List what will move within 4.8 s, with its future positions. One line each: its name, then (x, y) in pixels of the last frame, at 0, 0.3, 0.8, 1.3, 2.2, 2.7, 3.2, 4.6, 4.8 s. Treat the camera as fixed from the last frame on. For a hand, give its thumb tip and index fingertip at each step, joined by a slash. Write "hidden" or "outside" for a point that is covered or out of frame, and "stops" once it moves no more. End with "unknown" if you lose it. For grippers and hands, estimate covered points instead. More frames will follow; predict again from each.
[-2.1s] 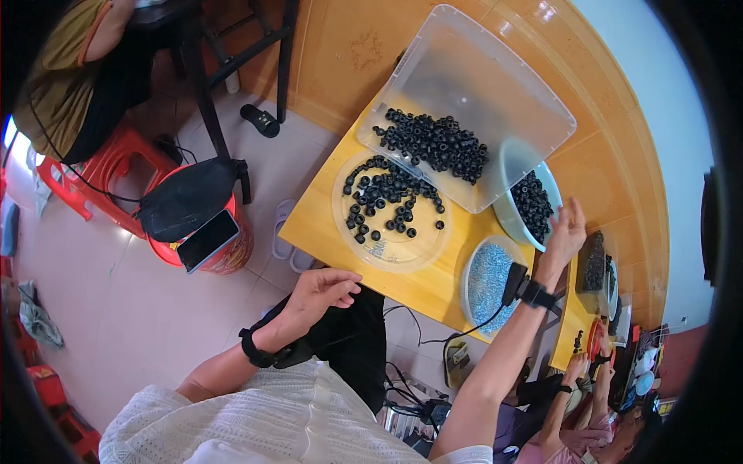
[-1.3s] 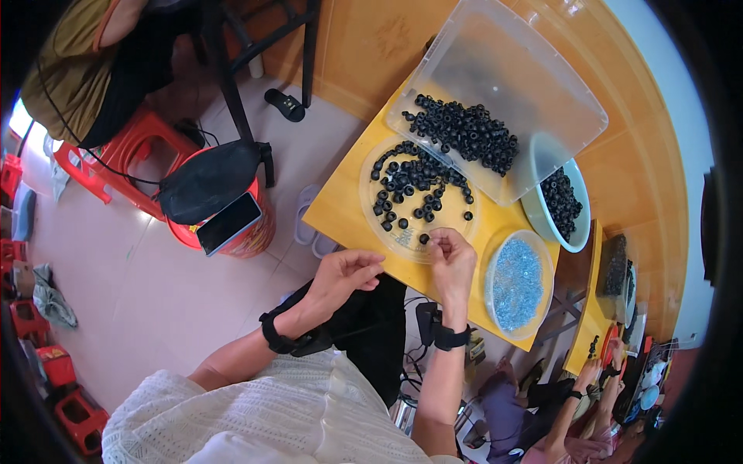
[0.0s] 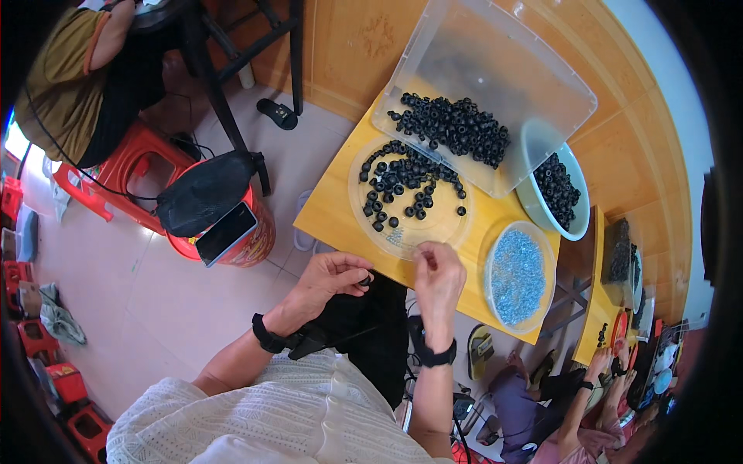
black plastic cord-lock shell: (366, 280) (364, 279) (361, 278) (362, 279) hidden hidden (385, 244) hidden hidden
small metal spring: hidden hidden hidden (421, 230) (413, 231) (411, 232) (407, 232) (412, 246) (415, 249)
left hand: (363, 272)/(369, 267) (359, 272)/(366, 267) (359, 270)/(365, 266) (359, 271)/(365, 267) (405, 230)/(409, 235) (407, 231)/(406, 242) (404, 225)/(399, 246) (412, 247)/(406, 255) (413, 249)/(410, 255)
right hand: (420, 259)/(423, 252) (418, 237)/(419, 235) (431, 223)/(432, 224) (425, 237)/(424, 224) (411, 238)/(414, 224) (409, 241)/(410, 225) (409, 239)/(407, 226) (406, 257)/(411, 238) (412, 258)/(416, 242)

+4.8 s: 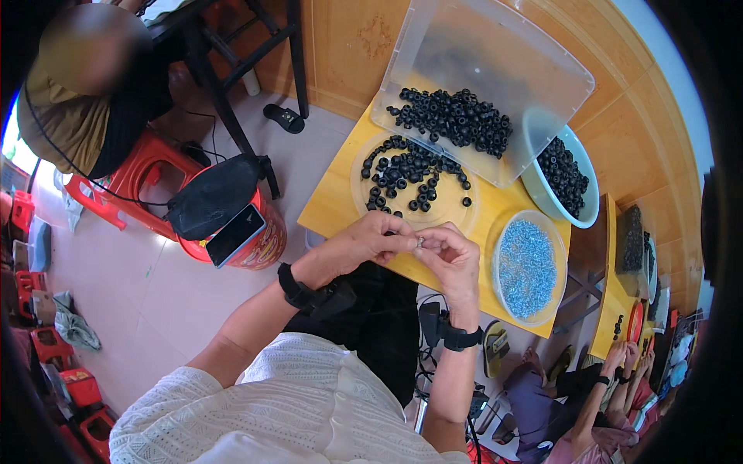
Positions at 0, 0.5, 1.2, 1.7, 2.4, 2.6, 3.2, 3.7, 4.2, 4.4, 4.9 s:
black plastic cord-lock shell: hidden (388, 233) (358, 249) (338, 260) (354, 267) (356, 270) (360, 262) (350, 260) (353, 262) (358, 261) (370, 247)
small metal spring: (418, 241) (428, 236) (377, 259) (371, 263) (362, 268) hidden hidden hidden hidden hidden hidden
small black plastic plunger: hidden hidden hidden hidden hidden hidden hidden hidden (442, 188) (438, 193) (402, 235)
left hand: (416, 241)/(414, 248) (414, 231)/(412, 225) (370, 253)/(382, 257) (335, 253)/(355, 250) (347, 266)/(360, 257) (351, 270)/(360, 260) (353, 262)/(360, 252) (342, 263)/(348, 252) (346, 263)/(352, 254) (351, 263)/(356, 253) (361, 248)/(368, 237)
right hand: (416, 250)/(418, 234) (430, 241)/(436, 229) (383, 267)/(383, 256) (369, 274)/(370, 268) (365, 277)/(367, 271) (366, 277)/(366, 269) (373, 270)/(372, 260) (448, 176)/(451, 175) (448, 190)/(449, 189) (442, 195)/(441, 190) (409, 233)/(401, 227)

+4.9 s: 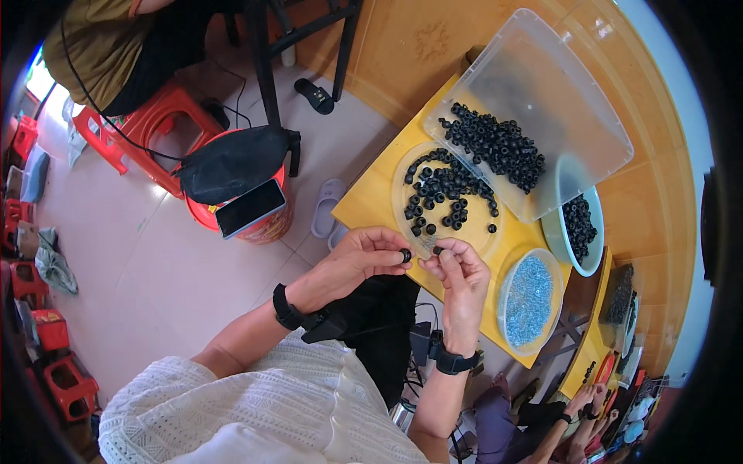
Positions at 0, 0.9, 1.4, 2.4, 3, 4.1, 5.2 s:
black plastic cord-lock shell: (405, 255) (407, 256) (410, 263) (411, 265) (414, 269) (425, 269) (630, 224)
small black plastic plunger: (438, 251) (435, 269) (423, 270) (417, 268) (419, 270) (430, 270) hidden
left hand: (396, 254)/(404, 245) (398, 255)/(406, 245) (403, 264)/(410, 254) (404, 266)/(411, 256) (412, 273)/(416, 260) (419, 266)/(426, 265) (397, 257)/(406, 257)
right hand: (445, 250)/(438, 242) (439, 269)/(438, 259) (428, 272)/(427, 261) (423, 273)/(425, 261) (426, 274)/(427, 269) (423, 278)/(435, 266) (622, 234)/(631, 230)

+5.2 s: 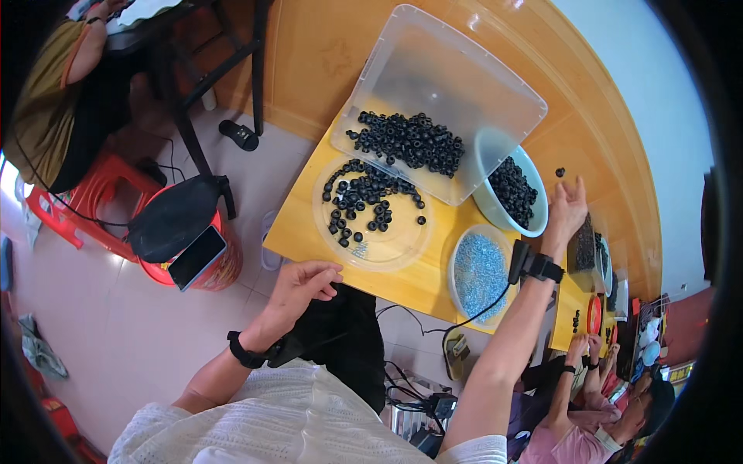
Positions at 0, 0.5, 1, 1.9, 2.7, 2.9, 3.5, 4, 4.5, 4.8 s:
black plastic cord-lock shell: (421, 220) (421, 220) (417, 219) (327, 270) (327, 270) (325, 271) (324, 272) (325, 272) (328, 271) (330, 275)
left hand: (329, 271)/(339, 269) (327, 277)/(335, 275) (330, 278)/(340, 278) (318, 269)/(327, 257) (316, 269)/(327, 260) (316, 269)/(326, 260) (314, 270)/(325, 262) stops
right hand: (555, 184)/(564, 177) (429, 227)/(426, 214) (419, 227)/(415, 216) (414, 252)/(421, 244) (412, 248)/(414, 242) (410, 249)/(413, 242) (392, 237)/(394, 231) (388, 233)/(388, 227) (344, 265)/(340, 258) (336, 273)/(334, 264)

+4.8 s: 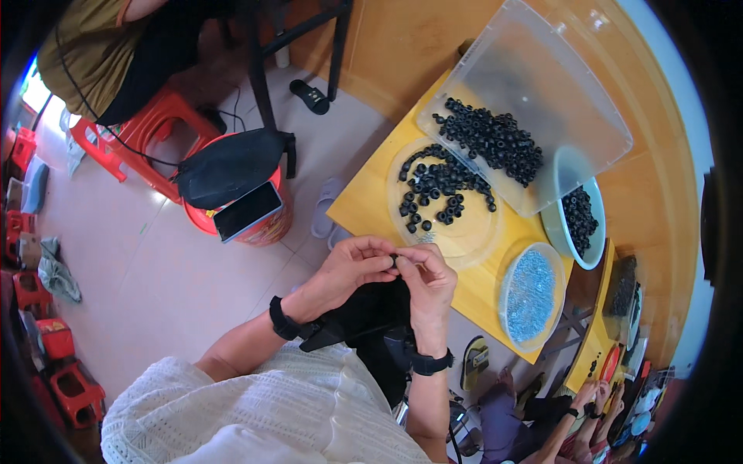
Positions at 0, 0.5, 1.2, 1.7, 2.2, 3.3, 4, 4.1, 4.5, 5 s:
black plastic cord-lock shell: (394, 260) (391, 255) (386, 256) (394, 259) (396, 260) (399, 269) (405, 268) (405, 268) (402, 272) (400, 275)
small black plastic plunger: hidden hidden (459, 208) (423, 250) (405, 262) hidden (412, 270) (412, 271) (408, 273) hidden
left hand: (387, 259)/(393, 250) (383, 253)/(389, 243) (375, 254)/(382, 244) (386, 259)/(395, 248) (388, 260)/(395, 250) (395, 272)/(400, 260) (400, 271)/(404, 260) (399, 271)/(403, 259) (397, 272)/(402, 261) (397, 278)/(401, 268)
right hand: (400, 260)/(401, 250) (410, 260)/(416, 243) (470, 215)/(462, 204) (428, 255)/(425, 244) (415, 267)/(414, 255) (408, 273)/(408, 266) (416, 275)/(416, 265) (416, 275)/(416, 266) (414, 276)/(413, 269) (410, 277)/(411, 274)

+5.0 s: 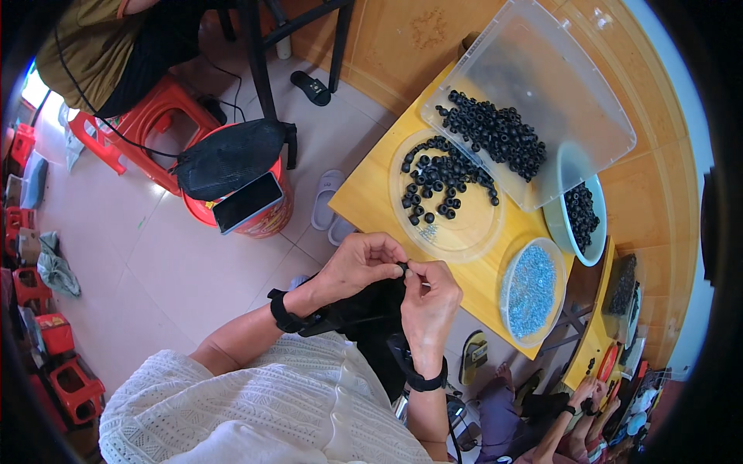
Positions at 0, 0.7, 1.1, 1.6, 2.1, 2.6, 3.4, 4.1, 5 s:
black plastic cord-lock shell: (403, 268) (401, 263) (402, 257) (408, 269) (408, 267) (629, 222) hidden hidden hidden
black plastic cord-lock shell: (495, 202) (495, 202) (495, 202) (495, 202) (495, 202) (495, 202) (492, 205) (398, 272) (390, 267)
left hand: (399, 271)/(403, 260) (399, 266)/(402, 254) (397, 260)/(397, 252) (401, 261)/(406, 264) (401, 259)/(409, 270) (394, 257)/(402, 265) (388, 268)/(397, 270) (390, 266)/(397, 252) (384, 267)/(390, 258)
right hand: (412, 270)/(413, 267) (412, 267)/(412, 264) (398, 269)/(408, 259) (406, 273)/(415, 263) (410, 272)/(417, 267) (623, 226)/(638, 225) (491, 214)/(495, 203) (394, 276)/(400, 263) (455, 225)/(455, 222)

